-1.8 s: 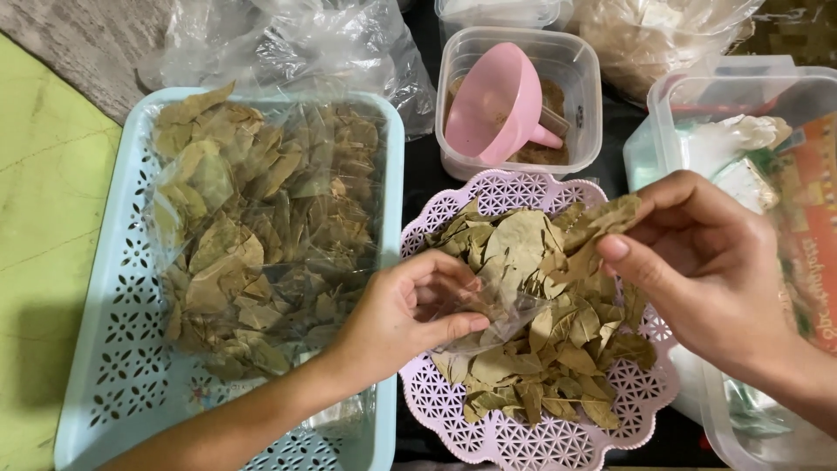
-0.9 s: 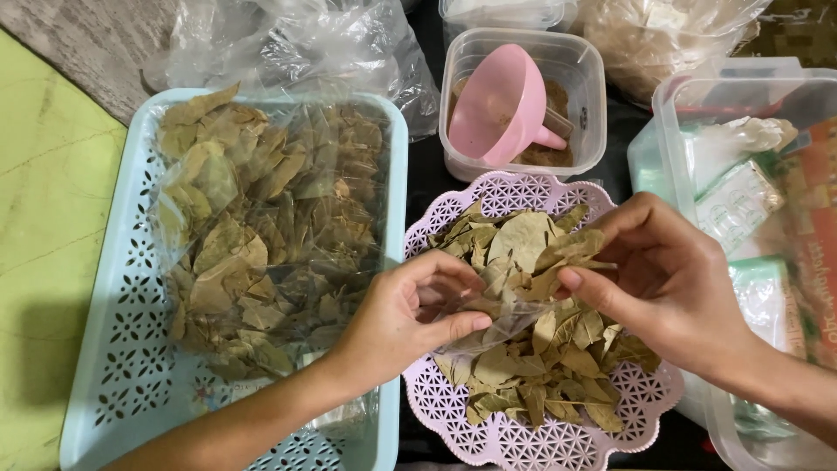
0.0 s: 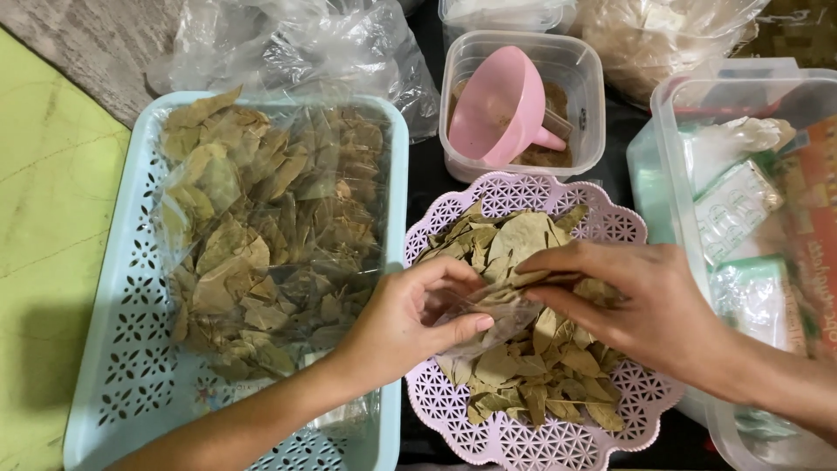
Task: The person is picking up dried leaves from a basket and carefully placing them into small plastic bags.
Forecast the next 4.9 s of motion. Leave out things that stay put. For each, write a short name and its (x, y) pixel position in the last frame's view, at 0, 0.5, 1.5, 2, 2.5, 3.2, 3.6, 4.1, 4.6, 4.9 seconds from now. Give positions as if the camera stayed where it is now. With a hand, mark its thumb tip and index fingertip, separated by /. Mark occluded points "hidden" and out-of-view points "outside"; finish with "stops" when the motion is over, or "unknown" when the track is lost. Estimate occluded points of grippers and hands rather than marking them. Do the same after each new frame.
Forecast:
small clear plastic bag: (494, 318) (492, 315) (492, 314) (478, 323) (486, 319) (499, 313) (498, 315) (496, 314) (485, 314) (492, 318)
bunch of dried bay leaves: (514, 280) (513, 286) (495, 288) hidden hidden hidden hidden hidden hidden hidden
small pale dried bay leaf: hidden hidden hidden hidden hidden hidden hidden (550, 257) (560, 272) (527, 292)
left hand: (485, 329)/(484, 299) (481, 317)/(485, 293) (482, 314)/(487, 275) (477, 317)/(479, 274) (483, 316)/(479, 274) (483, 317)/(480, 284) (481, 316)/(480, 285) (484, 324)/(482, 294) (484, 326)/(493, 288) (489, 328)/(499, 295)
right hand: (536, 303)/(527, 269) (543, 309)/(538, 255) (531, 293)/(541, 267) (500, 340)/(474, 279) (550, 268)/(507, 241) (555, 295)/(541, 277) (557, 317)/(539, 299) (563, 265)/(547, 248) (584, 290)/(575, 277) (553, 294)/(538, 285)

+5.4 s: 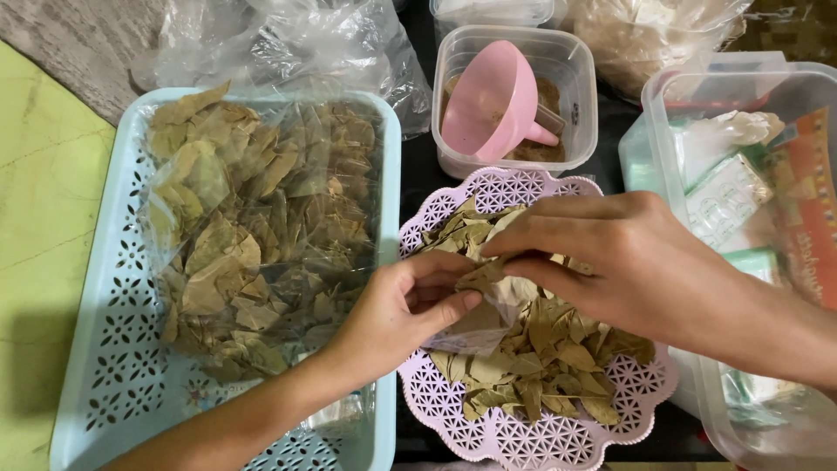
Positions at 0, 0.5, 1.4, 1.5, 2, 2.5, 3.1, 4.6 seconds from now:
small clear plastic bag: (476, 319) (475, 317) (482, 305) (484, 306) (490, 300) (490, 302) (488, 301) (473, 316)
narrow dried bay leaf: hidden hidden hidden hidden hidden hidden (562, 215) (493, 277)
right hand: (506, 271)/(492, 249) (501, 272)/(493, 262) (546, 237)/(523, 227) (548, 268)/(533, 255) (561, 286)/(545, 261) (547, 274)/(528, 251) (584, 230)/(577, 200) (515, 282)/(525, 274)

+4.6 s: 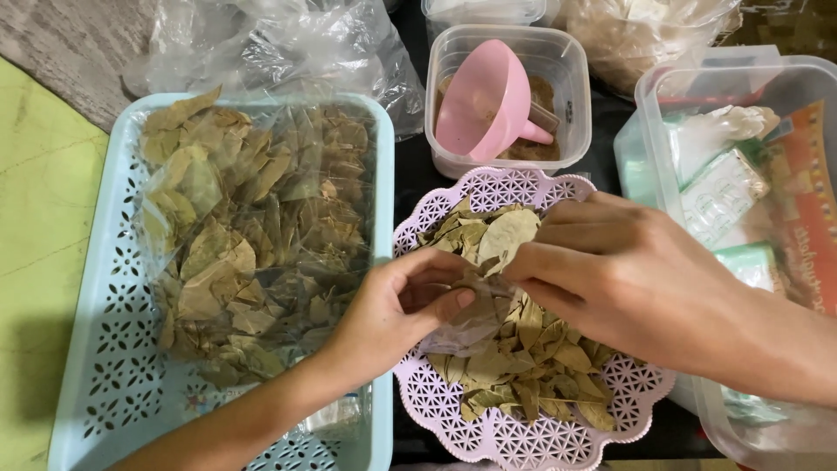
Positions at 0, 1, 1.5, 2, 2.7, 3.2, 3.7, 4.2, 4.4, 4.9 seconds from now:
small clear plastic bag: (468, 317) (483, 308) (484, 305) (480, 305) (475, 314) (474, 310) (475, 315) (481, 298) (497, 282) (492, 260)
small dried bay leaf piece: hidden hidden hidden hidden (482, 261) (469, 274) hidden hidden hidden hidden
left hand: (469, 307)/(476, 280) (470, 308)/(476, 283) (468, 304)/(475, 277) (462, 295)/(472, 271) (470, 306)/(475, 273) (464, 304)/(471, 273) (468, 302)/(470, 268) (467, 296)/(469, 256) (469, 302)/(469, 260) (481, 325)/(455, 252)
right hand: (509, 281)/(518, 274) (542, 272)/(536, 269) (519, 318)/(541, 289) (555, 320)/(550, 301) (496, 261)/(492, 245) (487, 273)/(488, 245) (482, 280)/(454, 257) (518, 255)/(509, 240) (535, 248)/(528, 210) (537, 236)/(529, 229)

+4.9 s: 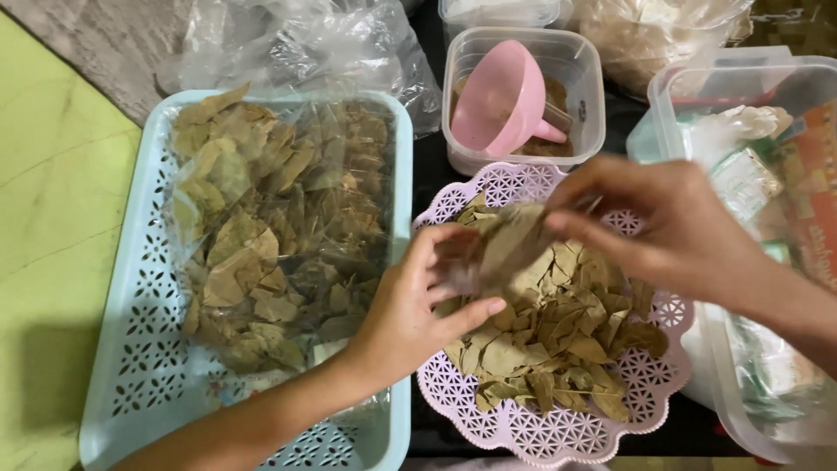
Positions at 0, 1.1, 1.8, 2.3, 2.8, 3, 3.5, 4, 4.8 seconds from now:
small clear plastic bag: (510, 249) (299, 165) stops
small clear plastic bag: hidden hidden hidden (336, 395) (360, 385) (389, 380) (470, 380) (485, 370) (501, 313)
flat pack of empty plastic bags: (343, 382) (343, 382) (343, 382) (343, 382) (343, 382) (343, 382) (343, 382) (323, 398) (321, 403)
left hand: (500, 310)/(474, 240) (502, 333)/(489, 346) (388, 235)/(402, 267) (407, 242)/(420, 264) (431, 249)/(446, 267) (438, 258)/(450, 272) (437, 348)/(476, 289) (397, 378)/(455, 319) (478, 376)/(471, 272)
right hand: (556, 223)/(547, 217) (360, 209)/(353, 213) (345, 350)/(340, 349) (359, 365)/(369, 353) (400, 369)/(379, 361) (415, 365)/(407, 363) (458, 367)/(453, 369) (487, 352)/(476, 345) (537, 312)/(518, 312)

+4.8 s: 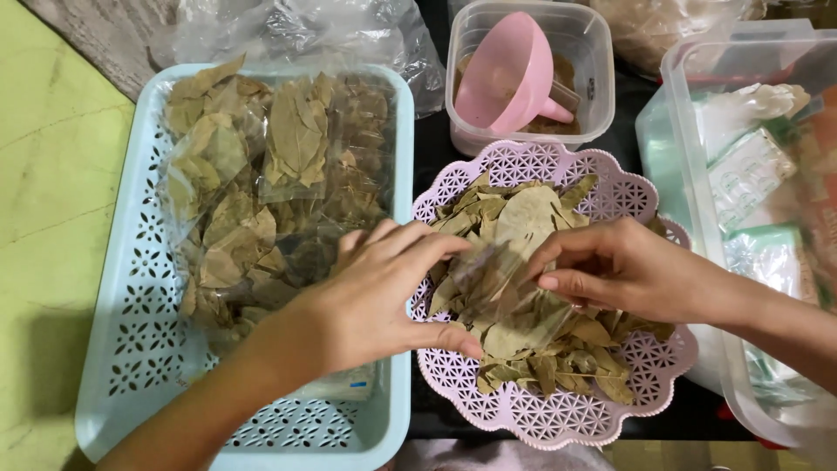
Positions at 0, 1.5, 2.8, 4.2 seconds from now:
small clear plastic bag: (504, 290) (562, 332) (518, 357) (523, 337)
flat pack of empty plastic bags: (320, 379) (310, 347) stops
left hand: (480, 350)/(474, 249) (523, 357)/(519, 302) (519, 331)/(502, 310) (525, 333)/(511, 306)
right hand: (541, 289)/(522, 290) (566, 298)/(568, 284) (555, 335)/(537, 299) (597, 293)/(560, 266)

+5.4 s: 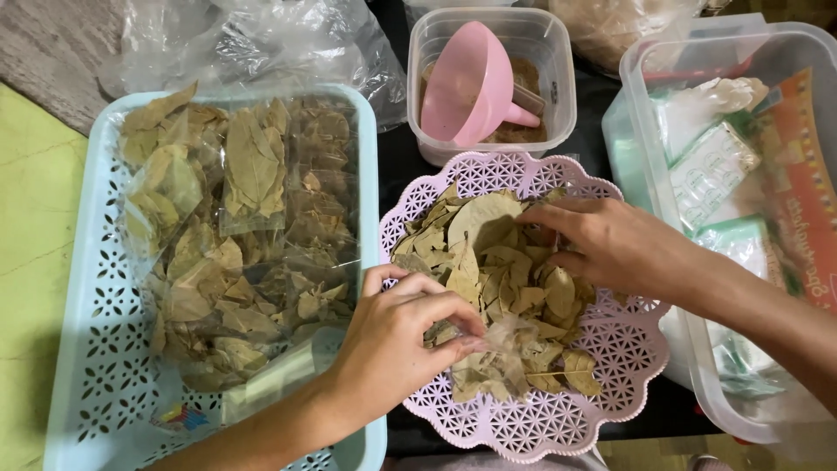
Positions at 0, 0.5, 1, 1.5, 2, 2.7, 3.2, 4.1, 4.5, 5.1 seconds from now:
small clear plastic bag: (494, 356) (494, 353) (492, 350) (489, 351) (489, 345) (482, 338) (482, 339) (493, 344) (492, 333) (486, 334)
broad brownish dried bay leaf: hidden hidden (532, 240) (535, 284) (499, 322) (485, 332) (482, 339) (490, 341) (488, 335) (484, 336)
left hand: (488, 351)/(482, 326) (489, 349)/(484, 328) (486, 350)/(483, 324) (489, 351)/(482, 325) (488, 343)/(471, 320) (486, 334)/(474, 309) (483, 326)/(490, 305) (490, 342)/(480, 313) (480, 328)/(476, 312) (473, 323)/(479, 312)
right hand: (556, 262)/(522, 214) (551, 258)/(523, 228) (568, 238)/(539, 211) (581, 285)/(569, 255) (535, 342)/(505, 309) (524, 331)/(503, 298) (529, 340)/(493, 301) (547, 371)/(532, 357) (550, 345)/(533, 325) (544, 322)/(534, 313)

